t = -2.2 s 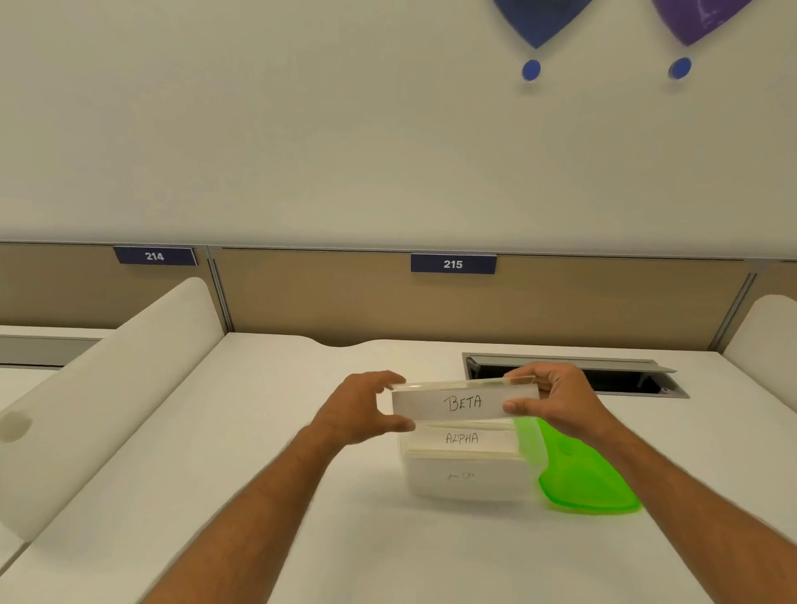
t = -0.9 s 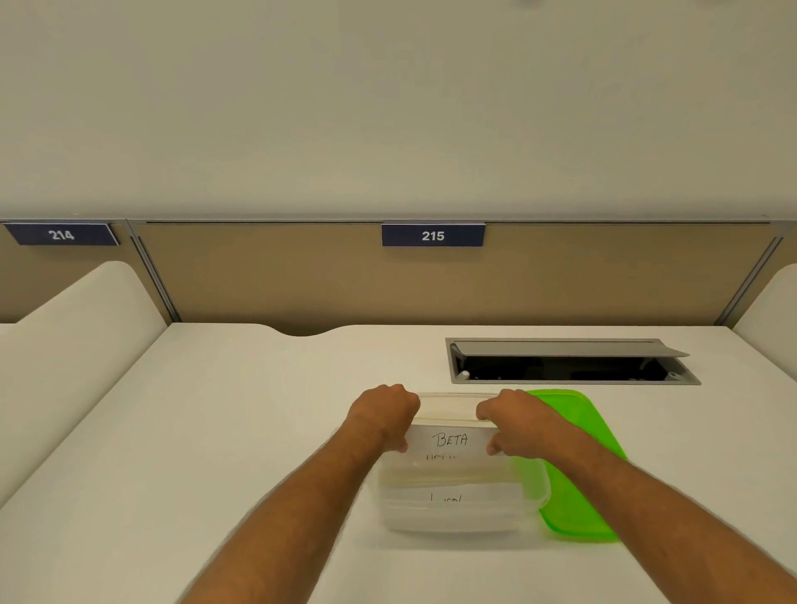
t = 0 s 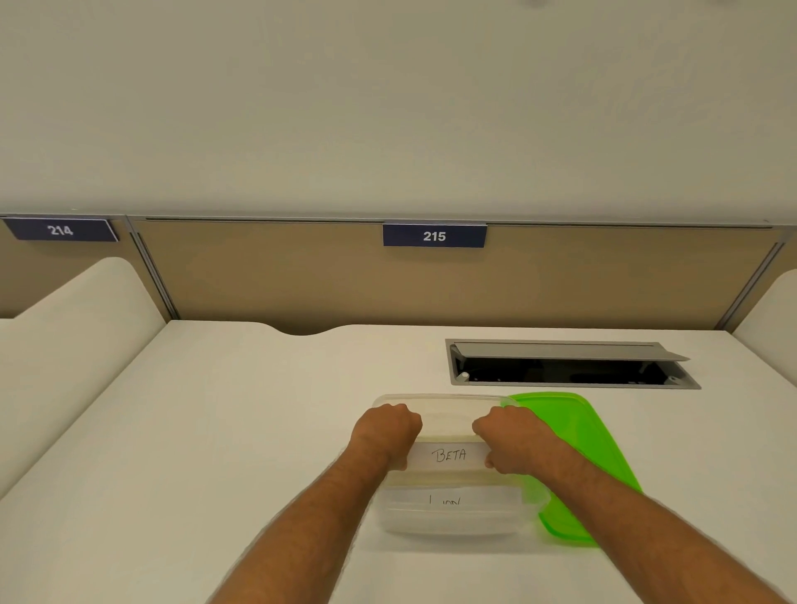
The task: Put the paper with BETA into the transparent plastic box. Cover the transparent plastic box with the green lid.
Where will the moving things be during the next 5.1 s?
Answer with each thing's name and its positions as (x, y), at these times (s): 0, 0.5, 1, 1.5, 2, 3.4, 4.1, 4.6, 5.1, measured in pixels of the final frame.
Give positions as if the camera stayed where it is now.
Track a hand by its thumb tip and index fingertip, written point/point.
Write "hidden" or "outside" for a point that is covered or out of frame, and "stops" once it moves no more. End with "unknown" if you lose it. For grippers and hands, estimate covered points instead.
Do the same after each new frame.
white paper card labeled BETA: (448, 455) (448, 456) (448, 457) (450, 481) (446, 564) outside outside stops
transparent plastic box: (457, 475) (457, 475) (454, 469) (456, 488) (455, 557) outside outside stops
left hand: (394, 456)/(396, 431) (393, 418)/(370, 386) (373, 432)/(391, 423) (369, 457)/(388, 433) (346, 533)/(369, 491) outside outside/(365, 500) (612, 570)/(542, 467) (630, 530)/(534, 469)
right hand: (491, 454)/(490, 433) (509, 424)/(520, 398) (535, 429)/(497, 427) (558, 444)/(510, 436) (580, 517)/(521, 490) outside (582, 603)/(590, 528) (648, 552)/(662, 490) (630, 524)/(655, 483)

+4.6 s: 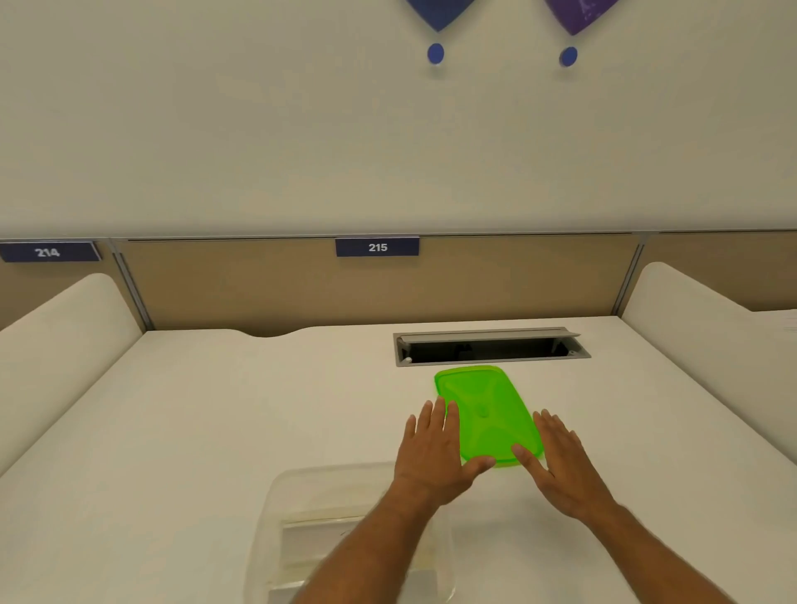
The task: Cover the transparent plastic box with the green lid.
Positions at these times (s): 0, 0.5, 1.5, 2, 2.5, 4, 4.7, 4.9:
green plastic lid: (487, 412) (486, 411) (489, 399) (491, 367) (425, 408) (357, 416) (374, 482) (375, 490)
left hand: (490, 455)/(449, 399) (513, 440)/(452, 413) (481, 379)/(487, 400) (426, 378)/(407, 369) (347, 398)/(341, 401) (327, 450)/(313, 439) (277, 432)/(270, 472) (283, 443)/(275, 469)
right hand: (520, 448)/(537, 412) (519, 442)/(541, 416) (531, 444)/(526, 439) (542, 417)/(535, 399) (492, 447)/(483, 427) (395, 477)/(403, 441) (441, 451)/(433, 447) (435, 446)/(432, 444)

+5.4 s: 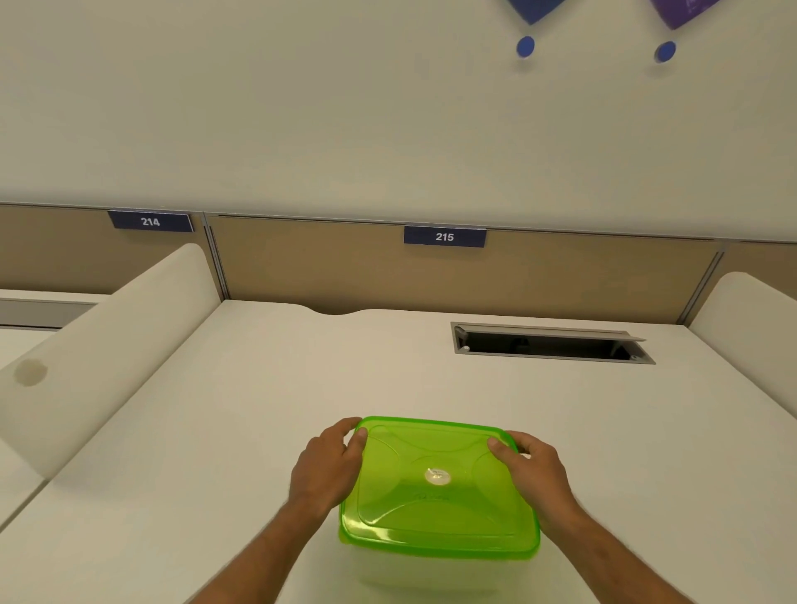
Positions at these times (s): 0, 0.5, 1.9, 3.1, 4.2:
transparent plastic box: (436, 565) (436, 565) (436, 565) (435, 582) (437, 585)
left hand: (362, 423)/(363, 415) (359, 435)/(359, 426) (367, 426)/(363, 442) (370, 454)/(344, 468) (367, 465)/(344, 473)
right hand: (490, 439)/(494, 435) (492, 444)/(496, 439) (493, 444)/(490, 454) (490, 442)/(495, 451) (495, 448)/(497, 453)

